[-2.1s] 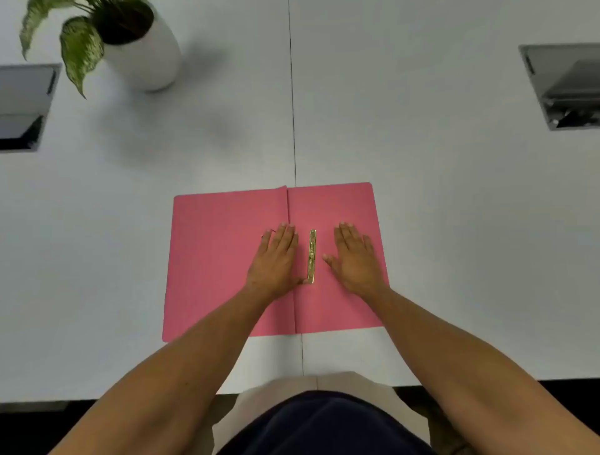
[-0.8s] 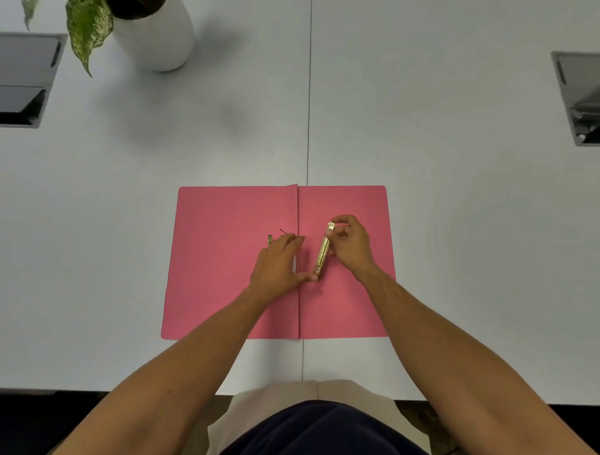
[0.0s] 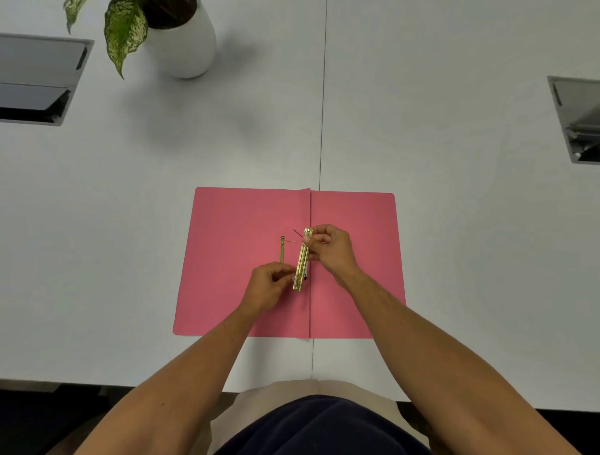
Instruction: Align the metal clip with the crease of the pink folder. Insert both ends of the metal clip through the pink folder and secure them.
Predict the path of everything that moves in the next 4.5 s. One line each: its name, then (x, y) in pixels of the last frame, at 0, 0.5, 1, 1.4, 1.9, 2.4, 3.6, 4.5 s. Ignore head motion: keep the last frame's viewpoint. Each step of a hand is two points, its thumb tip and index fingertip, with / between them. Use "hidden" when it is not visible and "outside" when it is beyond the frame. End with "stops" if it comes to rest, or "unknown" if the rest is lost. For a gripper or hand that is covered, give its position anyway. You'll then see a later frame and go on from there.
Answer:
left hand: (293, 280)/(297, 273) (296, 279)/(305, 272) (297, 280)/(302, 274) (292, 248)/(290, 230) (295, 242)/(301, 236) (296, 242)/(304, 236) (303, 244)/(304, 239) (304, 250)/(302, 244)
right hand: (304, 239)/(307, 236) (302, 234)/(306, 230) (303, 236)/(307, 230) (301, 234)/(303, 226) (306, 232)/(303, 227) (306, 233)/(302, 229) (303, 234)/(303, 233) (308, 254)/(310, 238)

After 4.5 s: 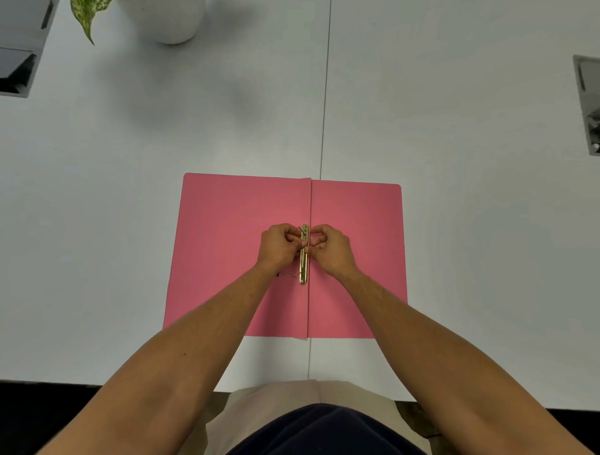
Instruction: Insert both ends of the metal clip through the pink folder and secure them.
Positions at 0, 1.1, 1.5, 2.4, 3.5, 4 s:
right hand: (307, 250)/(309, 233) (311, 244)/(307, 230) (308, 230)/(303, 227) (308, 226)/(309, 224) (307, 225)/(308, 223) (308, 254)/(309, 248)

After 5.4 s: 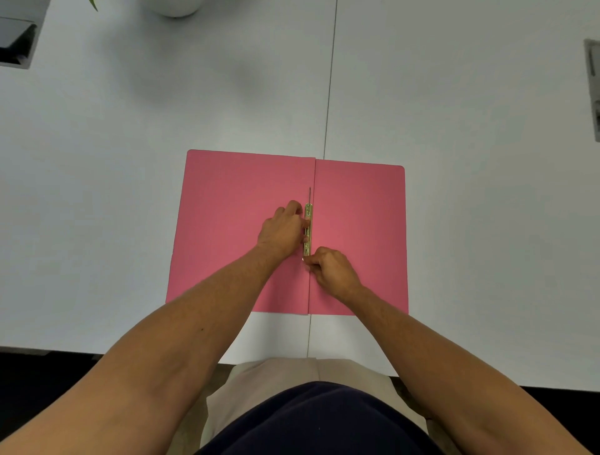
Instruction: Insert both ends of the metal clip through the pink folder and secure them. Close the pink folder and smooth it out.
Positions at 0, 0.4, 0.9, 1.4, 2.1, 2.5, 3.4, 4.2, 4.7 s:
gold metal clip bar: (307, 232) (307, 233) (307, 233) (307, 234) (308, 233) (331, 226) (347, 223) hidden hidden
pink folder: (294, 234) (294, 234) (294, 234) (294, 234) (296, 236) (321, 230) (336, 225) (359, 219) (352, 230)
left hand: (302, 236)/(303, 228) (300, 236)/(301, 225) (303, 237)/(303, 227) (302, 235)/(302, 219) (261, 234)/(210, 210) (254, 223)/(210, 211) (254, 176)/(243, 179) (335, 214)/(330, 204) (307, 223)/(291, 214)
right hand: (309, 265)/(306, 264) (312, 265)/(305, 258) (308, 271)/(304, 269) (312, 272)/(309, 254) (310, 253)/(313, 239) (333, 248)/(333, 238) (354, 242)/(349, 218) (411, 192)/(378, 201) (392, 221)/(392, 217)

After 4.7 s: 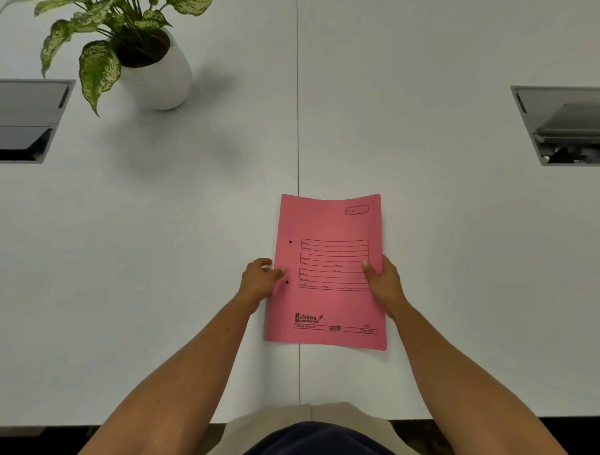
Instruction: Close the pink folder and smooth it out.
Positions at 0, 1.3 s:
pink folder: (328, 271) (312, 270)
left hand: (285, 269)/(272, 262) (285, 264)/(264, 243)
right hand: (363, 259)/(365, 255) (334, 266)/(352, 241)

